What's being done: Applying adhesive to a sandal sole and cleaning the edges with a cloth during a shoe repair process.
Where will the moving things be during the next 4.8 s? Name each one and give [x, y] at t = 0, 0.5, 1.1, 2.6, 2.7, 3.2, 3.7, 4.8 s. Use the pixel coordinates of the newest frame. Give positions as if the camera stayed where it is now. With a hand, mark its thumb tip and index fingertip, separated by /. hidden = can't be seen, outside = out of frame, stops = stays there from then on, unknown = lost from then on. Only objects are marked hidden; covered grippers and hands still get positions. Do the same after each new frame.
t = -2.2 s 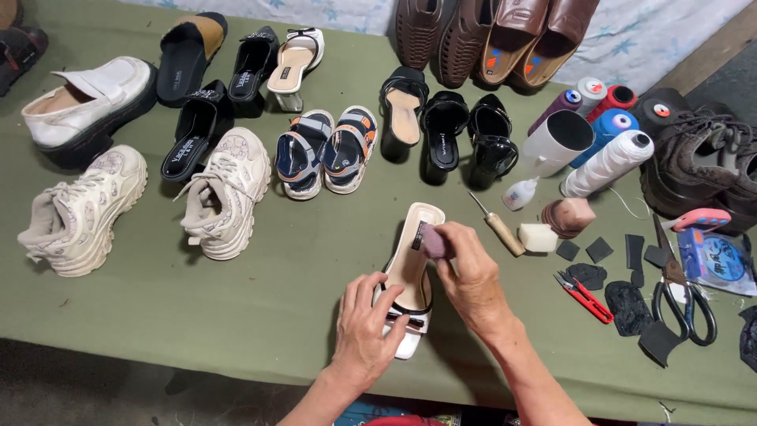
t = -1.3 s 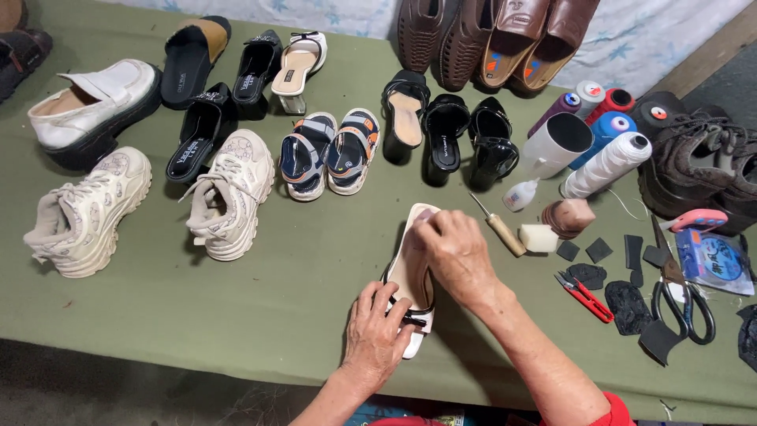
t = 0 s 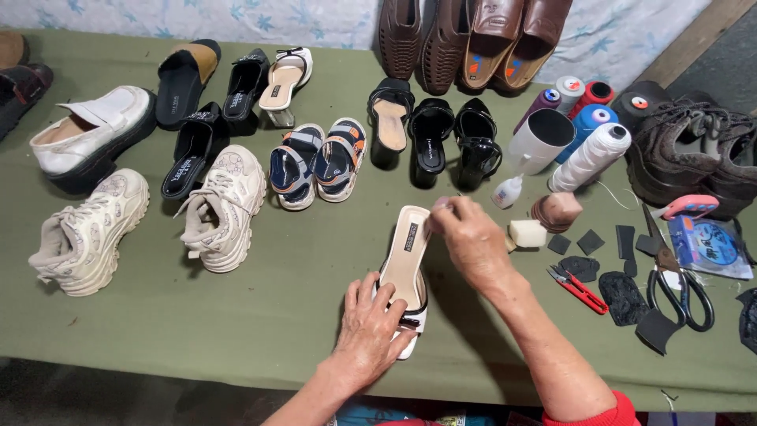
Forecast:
white heeled sandal with black bow: [405, 276] [402, 279] [403, 283] [438, 275] [433, 272] [445, 276] [425, 266] [443, 275]
wadded mauve cloth: [439, 214] [400, 271] [461, 273] [488, 278] [469, 275] [411, 261] hidden [413, 257]
left hand: [413, 330]/[395, 313] [385, 305]/[378, 297] [395, 283]/[392, 276] [388, 266]/[414, 273] [388, 270]/[414, 265] [397, 246]/[398, 242] [415, 256]/[401, 243] [388, 244]/[395, 239]
right hand: [448, 227]/[438, 221] [412, 280]/[406, 275] [472, 287]/[464, 263] [502, 294]/[493, 266] [485, 286]/[474, 265] [421, 267]/[422, 264] [433, 268]/[431, 264] [424, 267]/[425, 262]

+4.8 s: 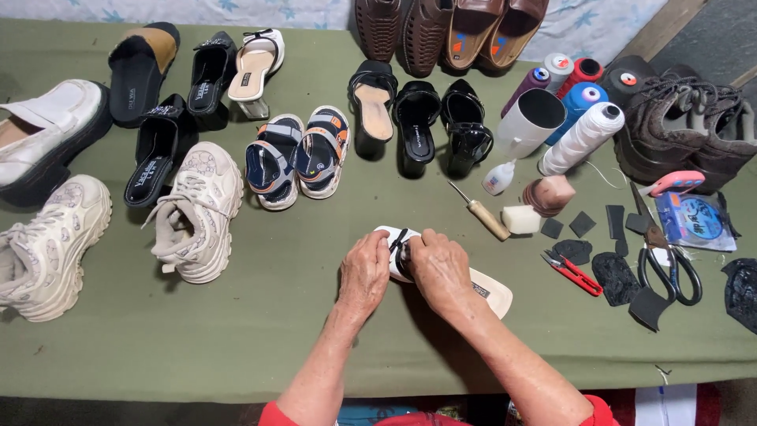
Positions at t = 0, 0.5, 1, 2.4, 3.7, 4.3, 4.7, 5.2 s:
wadded mauve cloth: [407, 251] [435, 259] [453, 242] hidden [472, 227] [472, 215] [457, 208] [481, 236]
left hand: [381, 241]/[388, 235] [381, 240]/[387, 235] [384, 241]/[388, 237] [369, 219]/[392, 229] [399, 253]/[396, 215] [415, 236]/[431, 214] [410, 239]/[427, 217] [407, 238]/[425, 218]
right hand: [418, 260]/[420, 255] [443, 279]/[445, 262] [460, 259]/[466, 242] [387, 267]/[385, 259] [470, 240]/[473, 214] [474, 227]/[474, 204] [459, 219]/[456, 197] [488, 245]/[485, 228]

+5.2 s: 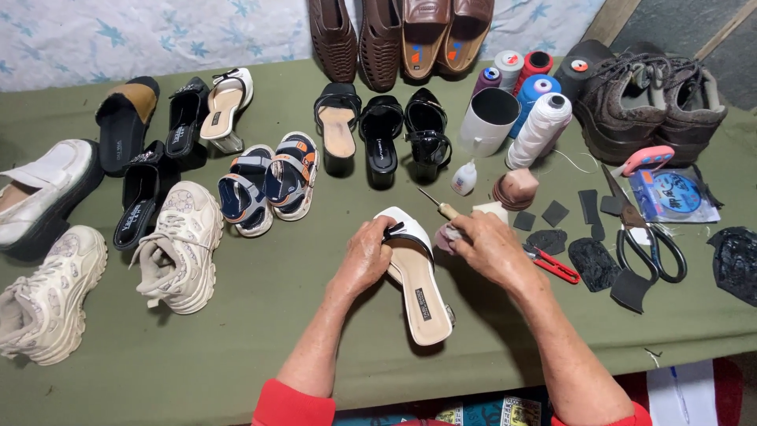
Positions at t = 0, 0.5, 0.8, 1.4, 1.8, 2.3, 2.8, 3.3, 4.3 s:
white heeled sandal with black bow: [415, 277] [428, 272] [419, 263] [411, 260] [413, 260] [414, 257] [409, 260] [401, 264] [417, 268]
wadded mauve cloth: [448, 238] [444, 218] [427, 210] [377, 218] [375, 215] [373, 211] [411, 243] [404, 248] [429, 264]
left hand: [378, 249]/[394, 227] [395, 251]/[395, 226] [449, 280]/[440, 282] [440, 304]/[438, 301] [453, 290]/[441, 289] [452, 290]/[436, 298] [436, 306]/[432, 305] [465, 337]/[435, 326] [409, 269]/[416, 265]
right hand: [455, 246]/[451, 230] [452, 231]/[452, 212] [435, 215]/[436, 201] [386, 216]/[385, 213] [396, 215]/[391, 217] [374, 215]/[380, 211] [410, 248]/[424, 245] [416, 252]/[423, 250] [434, 274]/[436, 264]

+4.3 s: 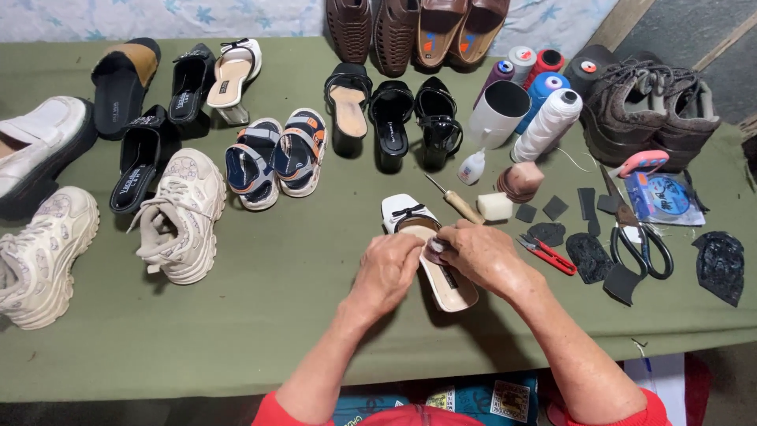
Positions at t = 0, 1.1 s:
wadded mauve cloth: [436, 248] [458, 277]
right hand: [442, 259]/[443, 249] [475, 298]/[469, 291]

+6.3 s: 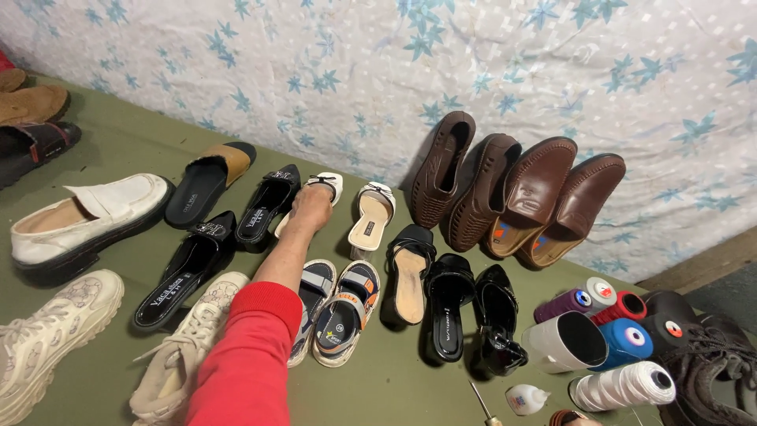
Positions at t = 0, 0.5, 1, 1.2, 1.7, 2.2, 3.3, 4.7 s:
white heeled sandal with black bow: [311, 204] [303, 179] [357, 395] outside outside outside outside outside
wadded mauve cloth: hidden hidden outside outside outside [451, 404] [451, 406] outside
left hand: [324, 204]/[321, 201] [311, 172]/[309, 174] [370, 387]/[355, 397] outside outside outside outside outside

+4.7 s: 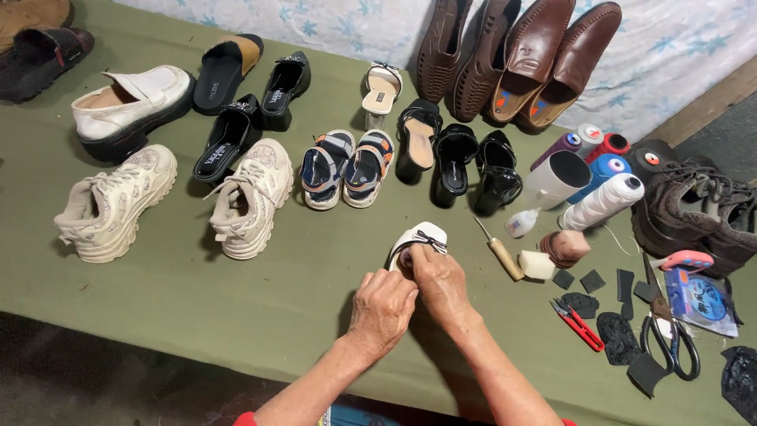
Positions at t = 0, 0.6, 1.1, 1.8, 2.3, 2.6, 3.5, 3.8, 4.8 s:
wadded mauve cloth: [408, 257] [453, 237] [424, 220] [404, 224] [427, 207] [439, 214] [407, 261] [409, 262] [414, 265]
left hand: [412, 289]/[410, 293] [408, 287]/[405, 295] [426, 302]/[417, 313] [417, 295]/[412, 316] [421, 299]/[413, 313] [420, 300]/[412, 305] [411, 290]/[404, 300] [408, 288]/[403, 297] [394, 335]/[381, 310]
right hand: [423, 265]/[419, 266] [461, 238]/[457, 232] [436, 226]/[426, 223] [419, 223]/[404, 224] [441, 209]/[424, 204] [442, 213]/[440, 207] [417, 277]/[415, 273] [412, 270]/[411, 268] [417, 273]/[412, 255]

